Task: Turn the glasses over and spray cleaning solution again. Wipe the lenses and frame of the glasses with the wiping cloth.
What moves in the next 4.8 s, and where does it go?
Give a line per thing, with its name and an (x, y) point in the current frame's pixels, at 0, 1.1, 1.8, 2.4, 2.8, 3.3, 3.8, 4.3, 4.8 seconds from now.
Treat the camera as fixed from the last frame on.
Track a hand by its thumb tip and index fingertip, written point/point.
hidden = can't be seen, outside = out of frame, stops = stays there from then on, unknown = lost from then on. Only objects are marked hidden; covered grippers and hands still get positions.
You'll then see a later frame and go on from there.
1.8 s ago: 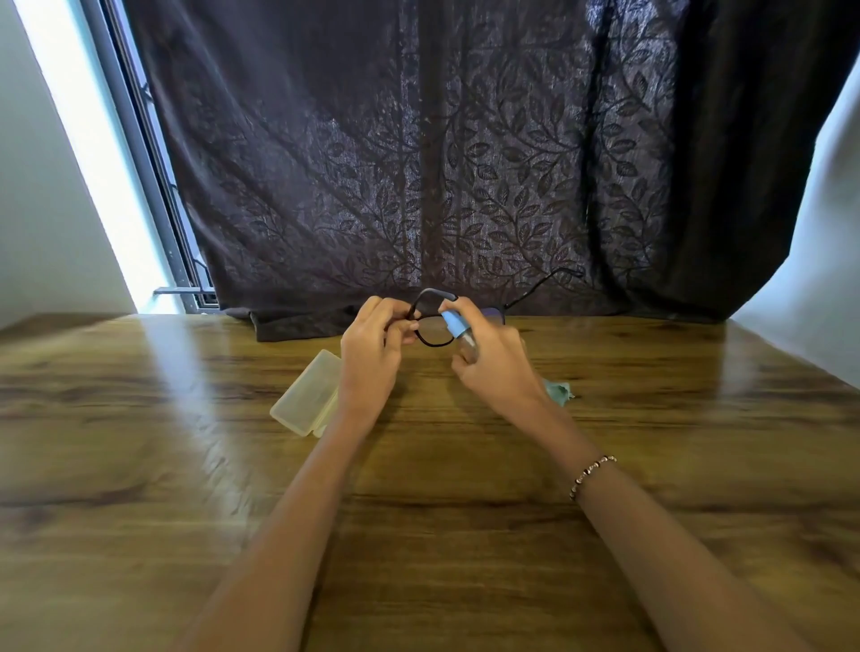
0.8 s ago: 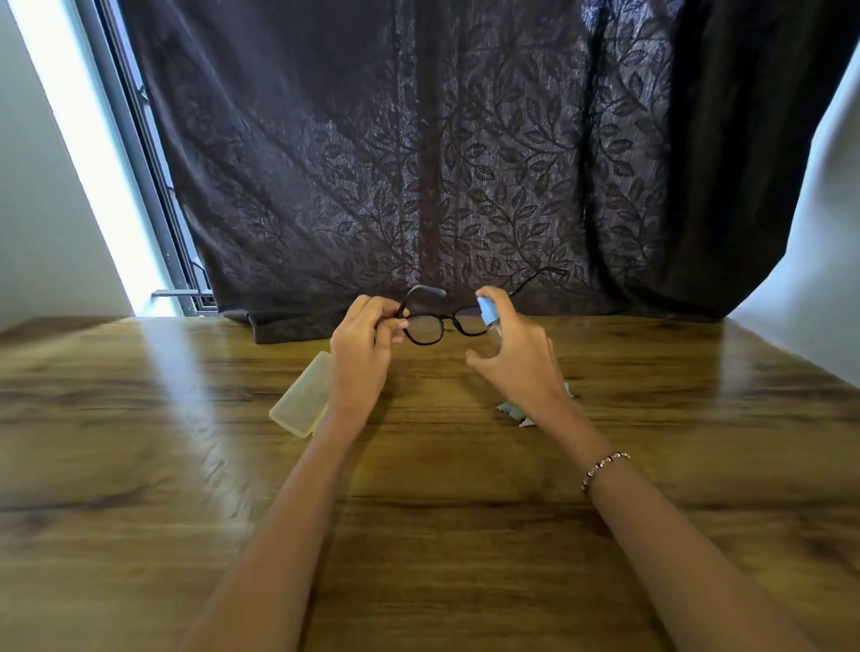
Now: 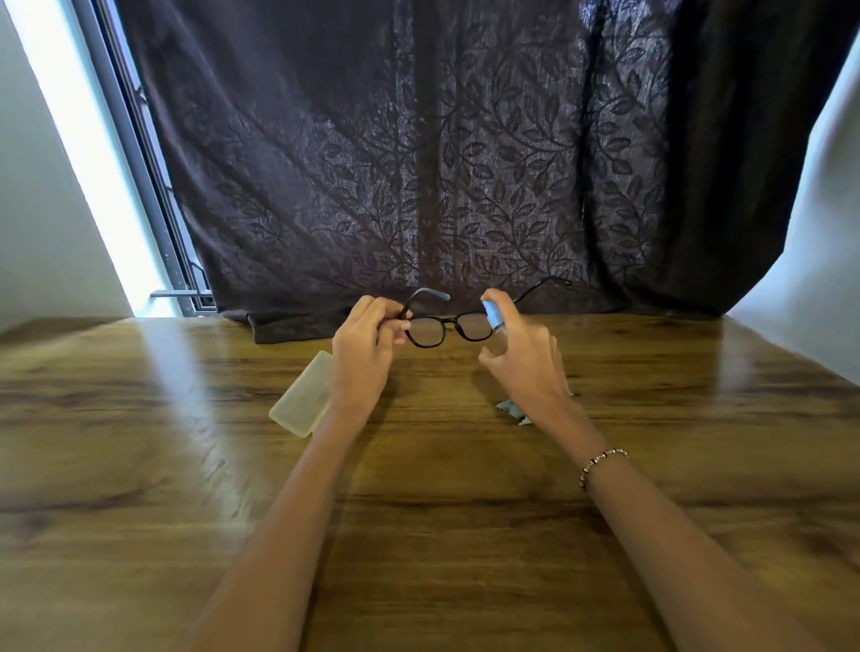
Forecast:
black-framed glasses: (450, 321) (433, 321) (433, 320) (436, 323) (442, 325) (443, 317) (450, 308) (452, 315) (452, 318)
clear spray bottle with blue top: (497, 331) (610, 342) (608, 350) stops
pale green wiping cloth: (517, 407) (517, 407) (517, 407) (525, 393) (452, 348) (436, 330) (434, 321) (436, 323) (451, 353)
right hand: (490, 347)/(486, 291) (594, 334)/(612, 316) (569, 313)/(586, 309) (515, 372)/(515, 369) (452, 325)/(445, 312) (447, 352)/(435, 324) (443, 359)/(425, 318) (449, 362)/(424, 319) (458, 351)/(445, 329)

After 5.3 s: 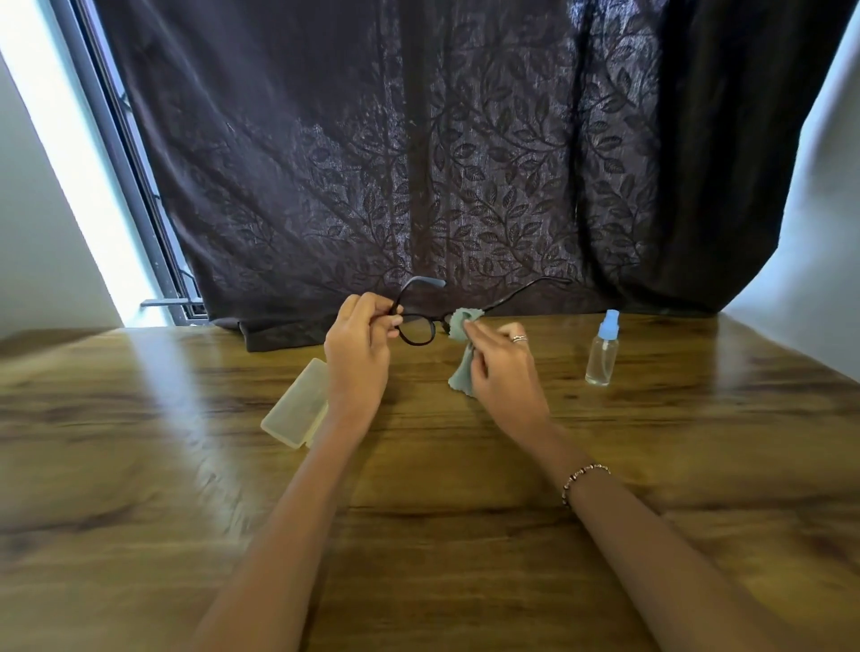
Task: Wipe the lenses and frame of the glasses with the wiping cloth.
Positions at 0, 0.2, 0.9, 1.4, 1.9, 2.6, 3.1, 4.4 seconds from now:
black-framed glasses: (441, 321) (442, 319) (445, 322) (445, 325) (438, 321) (442, 348) (444, 351) (417, 332)
pale green wiping cloth: (464, 347) (468, 337) (456, 360) (460, 360) (475, 362) (449, 351) (452, 353) (508, 317)
left hand: (378, 314)/(391, 309) (379, 313)/(391, 308) (385, 312)/(396, 310) (388, 313)/(398, 311) (380, 311)/(388, 307) (428, 325)/(425, 299) (437, 335)/(427, 297) (416, 319)/(401, 268)
right hand: (476, 353)/(467, 317) (483, 354)/(472, 311) (478, 356)/(464, 325) (482, 353)/(474, 320) (490, 334)/(474, 324) (453, 324)/(452, 308) (448, 326)/(440, 322) (514, 292)/(515, 289)

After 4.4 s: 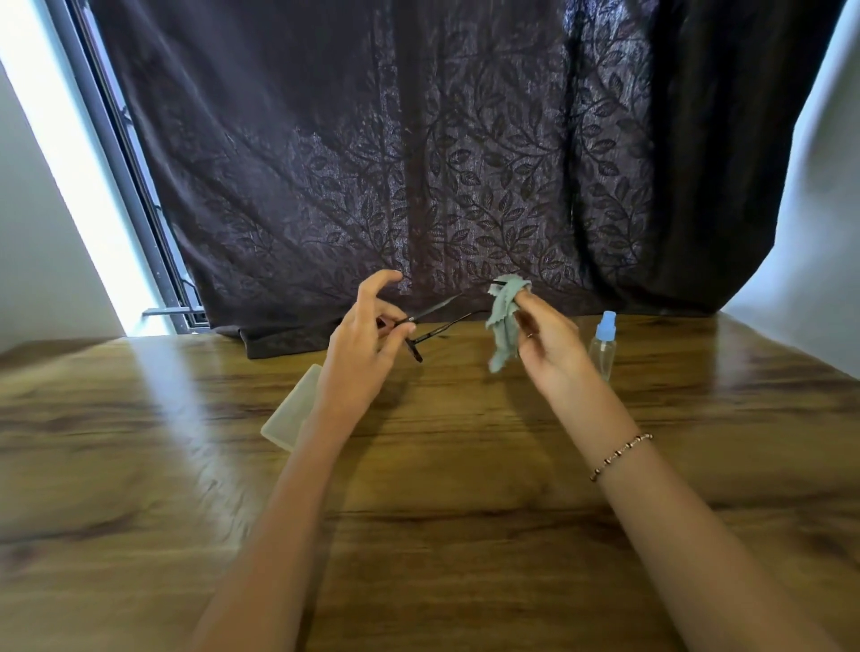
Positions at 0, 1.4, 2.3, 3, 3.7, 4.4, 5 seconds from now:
black-framed glasses: (414, 336) (429, 364) (410, 383) (411, 390) (411, 403) (435, 397) (412, 365)
pale green wiping cloth: (504, 320) (463, 364) (451, 371) (450, 374) (465, 346) (496, 343) (493, 330)
left hand: (413, 323)/(397, 273) (437, 338)/(442, 328) (429, 348)/(441, 343) (429, 341)/(438, 339) (439, 360)/(443, 346) (385, 337)/(383, 317) (369, 336)/(375, 328)
right hand: (510, 295)/(511, 291) (470, 335)/(466, 319) (458, 346)/(454, 328) (457, 340)/(453, 324) (477, 303)/(478, 287) (512, 303)/(517, 295) (523, 302)/(525, 291)

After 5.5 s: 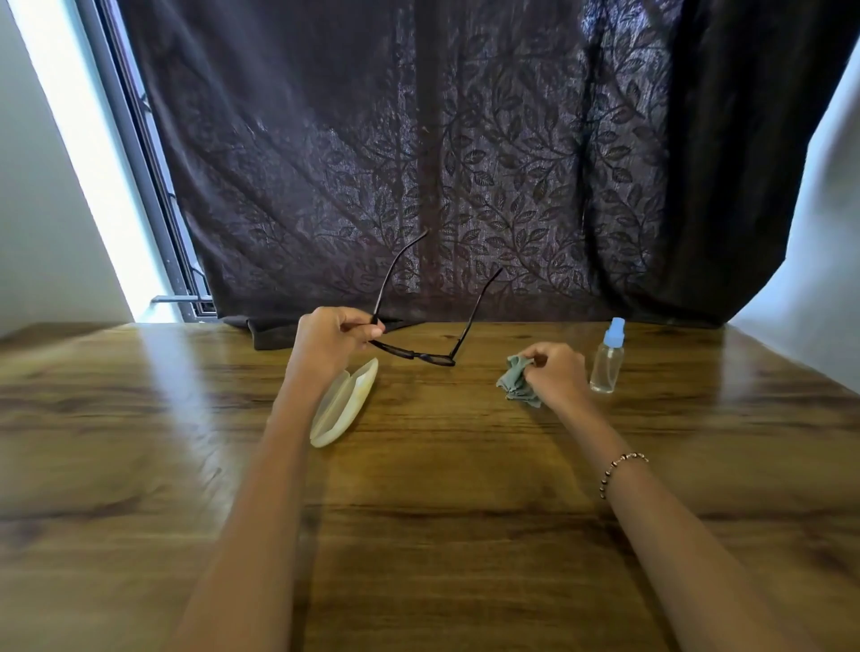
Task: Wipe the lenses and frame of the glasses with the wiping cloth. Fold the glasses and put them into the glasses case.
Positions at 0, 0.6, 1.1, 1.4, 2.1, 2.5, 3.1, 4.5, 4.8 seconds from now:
black-framed glasses: (418, 355) (441, 342) (477, 354) (483, 356) (467, 362) (452, 355) (447, 376) (429, 372) (431, 371)
left hand: (377, 329)/(382, 320) (445, 340)/(434, 333) (421, 312)/(410, 310) (392, 328)/(385, 326) (424, 340)/(439, 345) (406, 326)/(402, 326) (410, 330)/(408, 321) (311, 374)/(293, 376) (317, 380)/(295, 378)
right hand: (531, 363)/(520, 354) (455, 326)/(451, 326) (482, 316)/(488, 312) (494, 313)/(494, 310) (508, 303)/(496, 302) (499, 328)/(506, 321) (478, 366)/(460, 360) (452, 366)/(451, 368) (452, 365)/(451, 367)

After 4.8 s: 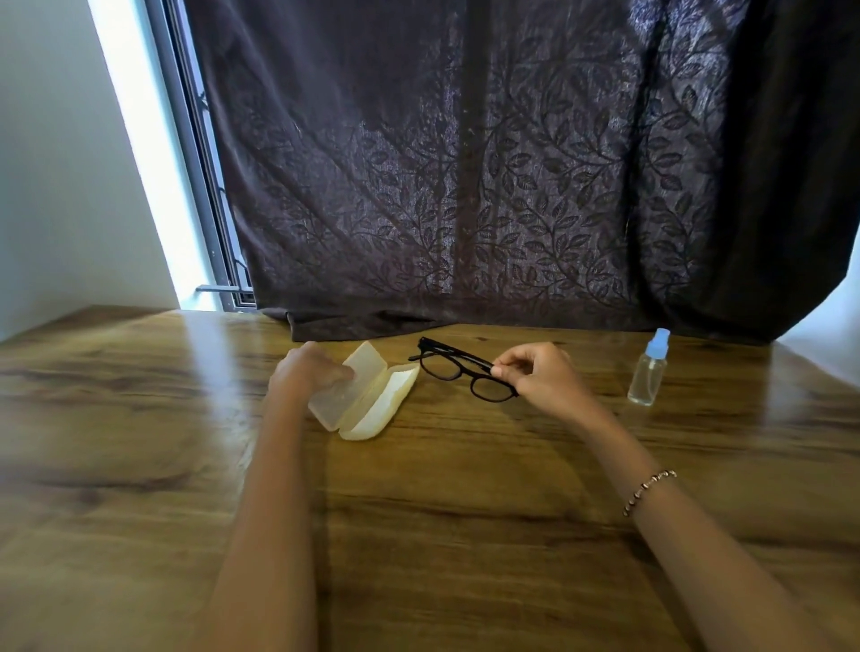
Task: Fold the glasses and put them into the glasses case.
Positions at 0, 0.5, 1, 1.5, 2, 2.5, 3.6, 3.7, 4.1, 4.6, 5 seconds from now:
black-framed glasses: (468, 372) (427, 383) (389, 389) (381, 390) (382, 391) (383, 394) (383, 395) (384, 394) (383, 398) (360, 400) (360, 402)
translucent plastic glasses case: (361, 393) (388, 393) (391, 392) (388, 391) (388, 389) (387, 390) (386, 390) (387, 390) (387, 390) (373, 393) (370, 394)
left hand: (354, 374)/(332, 371) (372, 362)/(389, 354) (378, 358)/(399, 349) (377, 361)/(394, 349) (378, 362)/(395, 350) (378, 363)/(394, 349) (377, 362)/(392, 348) (375, 362)/(392, 348) (375, 363)/(392, 348) (363, 360)/(389, 350) (367, 360)/(386, 348)
right hand: (489, 367)/(488, 369) (455, 365)/(450, 366) (415, 379)/(415, 375) (407, 378)/(412, 383) (415, 388)/(410, 381) (422, 381)/(407, 379) (425, 381)/(413, 381) (428, 380)/(415, 381) (424, 383)/(409, 384) (349, 409)/(356, 384) (350, 411)/(352, 393)

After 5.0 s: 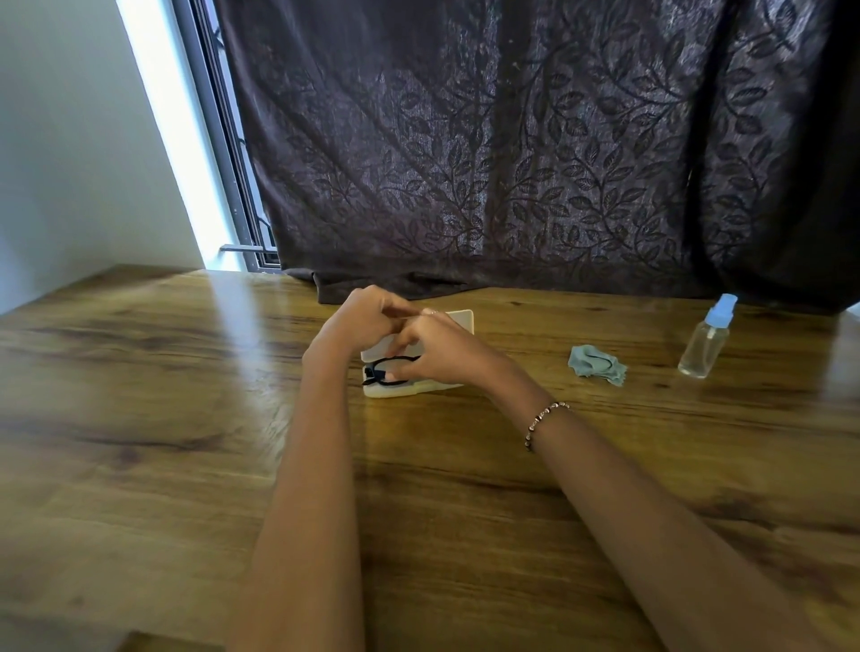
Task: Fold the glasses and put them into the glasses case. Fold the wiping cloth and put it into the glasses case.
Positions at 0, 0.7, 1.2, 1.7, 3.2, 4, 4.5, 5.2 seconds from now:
black-framed glasses: (400, 368) (427, 356) stops
pale green wiping cloth: (597, 364) (597, 364) (601, 366) (603, 363) (574, 260) (545, 275) (543, 289) (561, 305)
translucent plastic glasses case: (407, 359) (421, 355) (438, 353) (454, 343) stops
left hand: (399, 323)/(418, 312) (416, 332)/(421, 313) (429, 312)/(424, 310) (424, 302)/(425, 298) (546, 221)/(555, 238) (527, 228)/(540, 228) (501, 233)/(500, 229) (505, 290)/(506, 277)
right hand: (382, 376)/(383, 358) (428, 344)/(428, 334) (584, 347)/(601, 348) (585, 342)/(589, 342) (576, 297)/(547, 288) (578, 282)/(544, 298) (575, 276)/(576, 263) (585, 285)/(590, 273)

